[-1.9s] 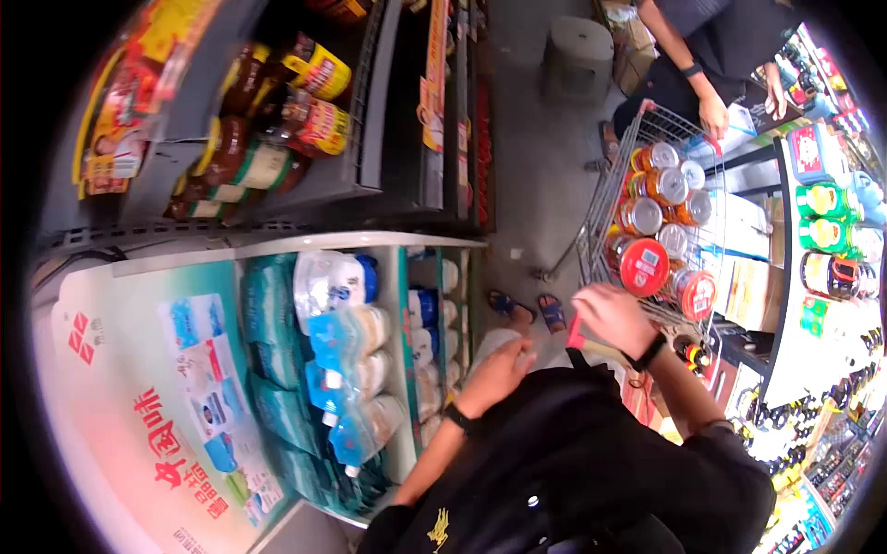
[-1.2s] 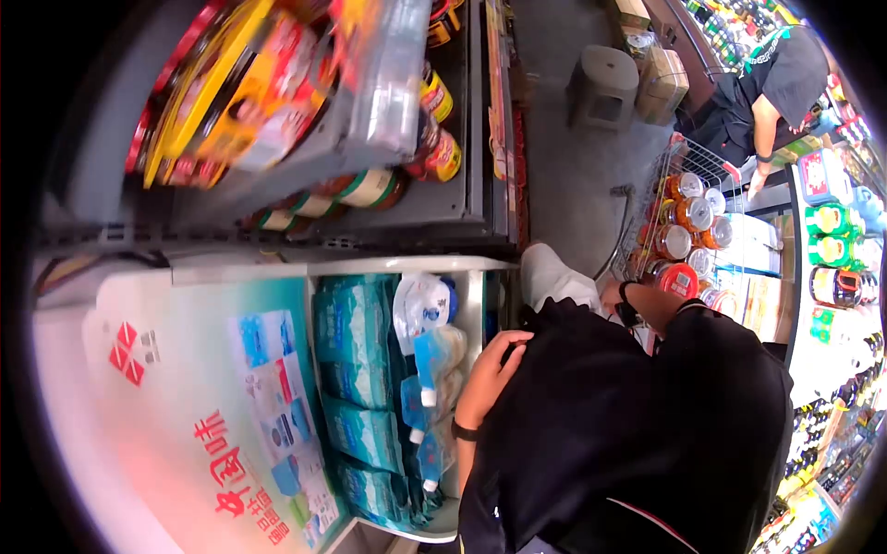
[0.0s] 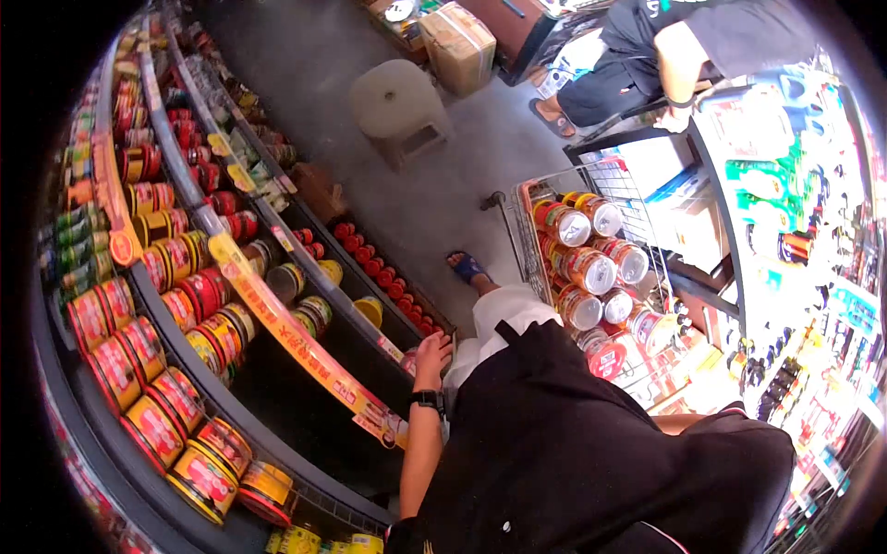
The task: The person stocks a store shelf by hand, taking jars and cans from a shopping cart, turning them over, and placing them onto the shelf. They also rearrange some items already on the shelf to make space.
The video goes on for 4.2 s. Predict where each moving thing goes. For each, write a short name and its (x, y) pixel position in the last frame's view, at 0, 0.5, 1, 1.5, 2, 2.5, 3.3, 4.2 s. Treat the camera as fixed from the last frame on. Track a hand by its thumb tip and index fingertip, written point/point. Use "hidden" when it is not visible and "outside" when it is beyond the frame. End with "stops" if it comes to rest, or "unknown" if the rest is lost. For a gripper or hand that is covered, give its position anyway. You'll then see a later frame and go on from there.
wire shopping cart: (599, 284) (590, 293) (590, 293) (590, 293) (590, 293) (590, 293) (590, 293) (555, 269)
left hand: (434, 334)/(441, 332) (404, 256)/(409, 257) (378, 275)/(380, 270) (426, 164)/(427, 163) unknown
right hand: (534, 332)/(534, 332) (570, 405)/(570, 407) (534, 441)/(539, 432) (474, 409)/(470, 414) (648, 398)/(648, 394) unknown

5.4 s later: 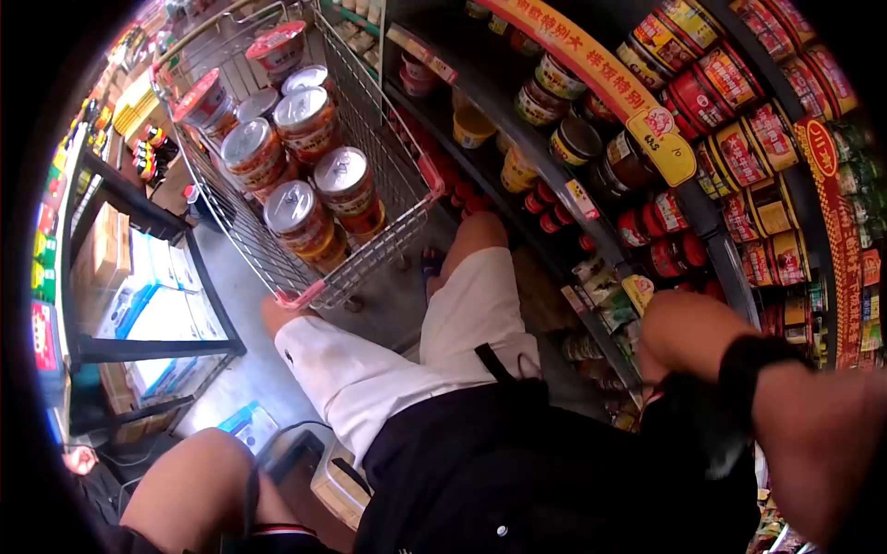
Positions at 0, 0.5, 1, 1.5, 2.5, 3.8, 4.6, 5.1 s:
sauce jar with silver pull-tab lid: (345, 183) (345, 183) (345, 183) (343, 169) (374, 136) (585, 133) (589, 126) (589, 126)

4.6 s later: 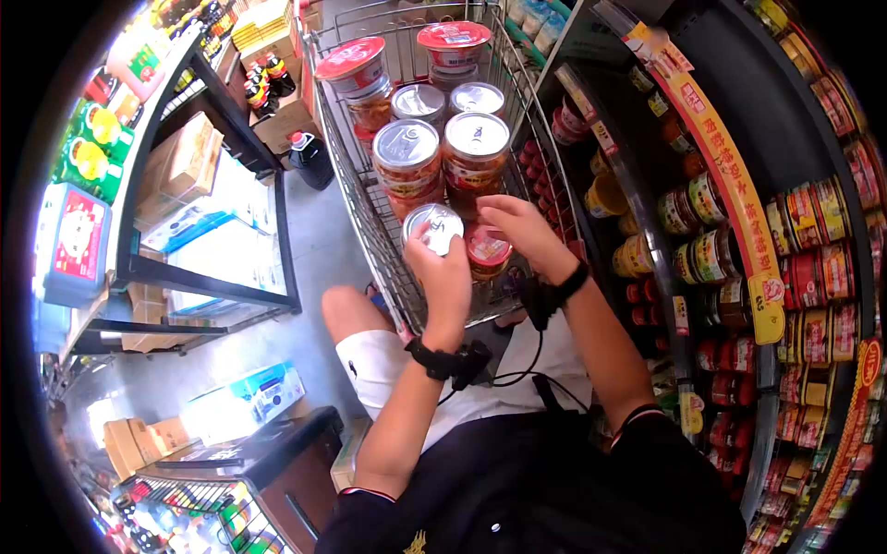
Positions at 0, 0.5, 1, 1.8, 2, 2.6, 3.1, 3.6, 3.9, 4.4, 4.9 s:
sauce jar with silver pull-tab lid: (432, 233) (429, 231) (477, 206) (787, 133) (793, 147) (783, 151) (773, 165) stops
left hand: (457, 236)/(430, 227) (436, 238)/(422, 226) (492, 228)/(456, 193) (791, 156)/(788, 115) (797, 164)/(796, 141) (763, 156)/(770, 150) (777, 170)/(787, 171) (735, 120)/(744, 125) (517, 194)/(522, 189) (427, 227)/(437, 228) (434, 238)/(451, 242)
right hand: (485, 213)/(478, 204) (442, 252)/(444, 234) (506, 249)/(530, 191) (791, 166)/(812, 163) (789, 166)/(809, 161) (791, 150)/(794, 144) (798, 171)/(808, 164) (742, 218)/(734, 195) (539, 218)/(525, 202) (461, 230)/(457, 228) (445, 257)/(433, 246)

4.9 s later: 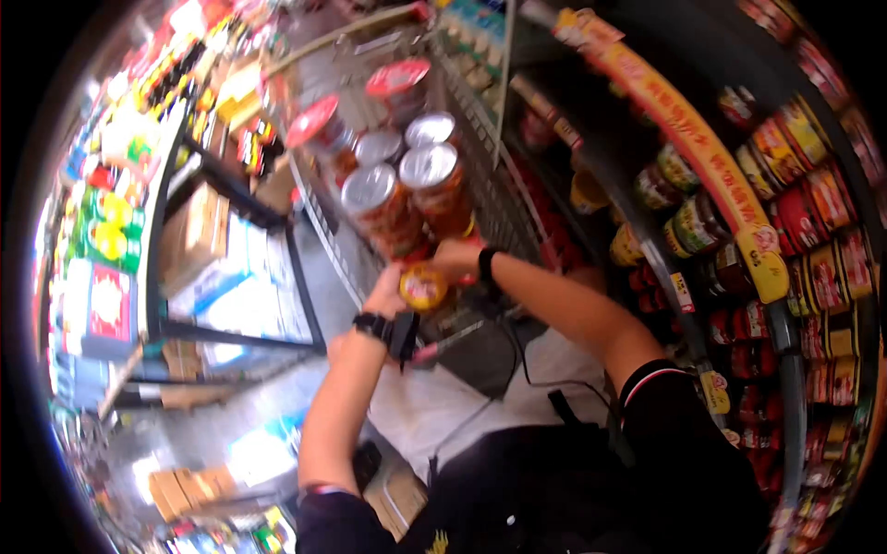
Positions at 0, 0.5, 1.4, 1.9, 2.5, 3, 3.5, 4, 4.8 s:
sauce tub with printed yellow lid: (424, 288) (417, 283) (458, 201) (672, 70) (707, 92) (718, 103) (732, 112) stops
left hand: (415, 265)/(431, 266) (412, 265)/(417, 272) (432, 177)/(457, 187) (686, 14)/(692, 44) (736, 59)/(732, 79) (735, 94)/(732, 105) (733, 69)/(732, 69) unknown
right hand: (430, 281)/(418, 272) (411, 283)/(428, 275) (489, 218)/(515, 171) (709, 110)/(747, 90) (727, 112)/(748, 111) (742, 108)/(750, 101) (738, 105)/(757, 93) unknown

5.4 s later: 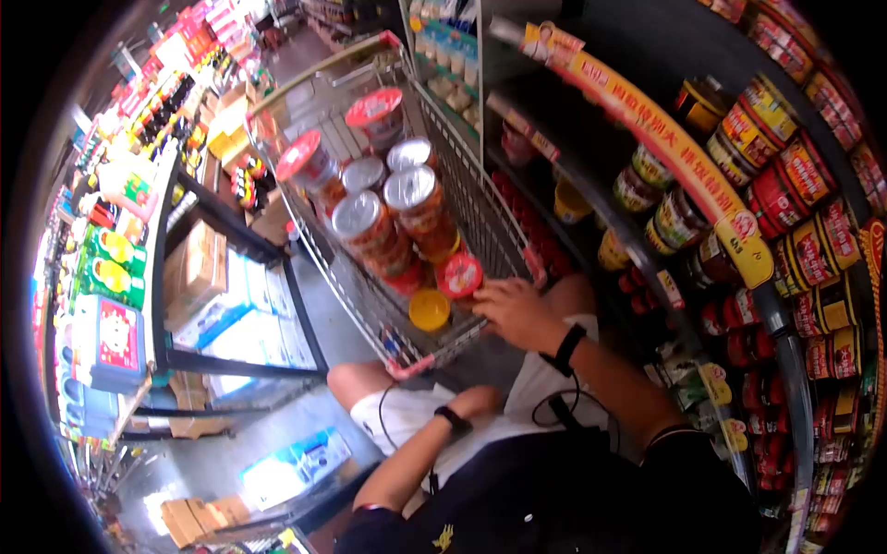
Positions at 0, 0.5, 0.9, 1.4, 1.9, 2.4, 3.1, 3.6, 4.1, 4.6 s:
wire shopping cart: (395, 215) (400, 221) (393, 205) (391, 208) (375, 190) (374, 178) stops
sauce tub with red lid: (460, 277) (460, 277) (460, 277) (460, 277) (460, 277) (460, 277) (437, 237) (439, 142) (643, 55) (683, 89)
left hand: (496, 410)/(495, 410) (495, 407)/(491, 407) (506, 412)/(497, 410) (478, 398)/(476, 400) (481, 333)/(487, 322) (409, 207)/(411, 216) (432, 216)/(432, 227) (420, 172)/(417, 156) (630, 74)/(633, 34) (677, 85)/(679, 66)
right hand: (491, 326)/(479, 309) (489, 285)/(478, 273) (478, 260)/(468, 248) (463, 248)/(459, 235) (465, 249)/(462, 239) (441, 221)/(439, 223) (432, 228)/(439, 233) (445, 152)/(479, 129) (639, 78)/(691, 62) (688, 102)/(723, 97)

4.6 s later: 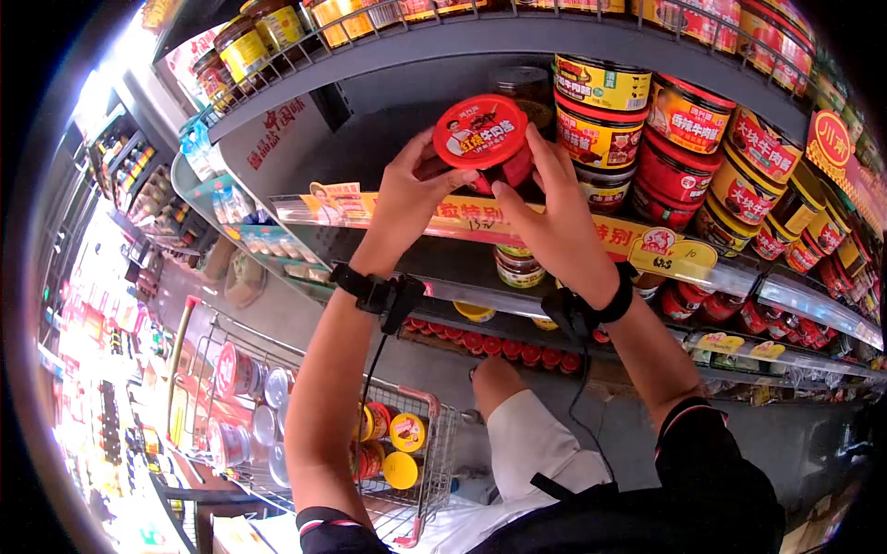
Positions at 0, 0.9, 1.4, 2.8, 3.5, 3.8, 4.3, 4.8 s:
sauce tub with red lid: (484, 141) (506, 94) (514, 88) stops
sauce tub with printed yellow lid: (407, 432) (407, 432) (407, 432) (407, 432) (412, 436) (411, 447) (366, 456) (275, 360)
left hand: (473, 167)/(458, 131) (497, 102)/(492, 83) (471, 105)/(455, 94) (322, 467)/(333, 471) (394, 428)/(396, 426) (402, 434)/(408, 436) (351, 449)/(367, 449) (267, 389)/(251, 346)
right hand: (502, 189)/(536, 128) (491, 121)/(534, 75) (485, 135)/(502, 103) (304, 426)/(290, 427) (396, 443)/(400, 434) (395, 447)/(400, 436) (367, 456)/(372, 439) (298, 380)/(305, 308)

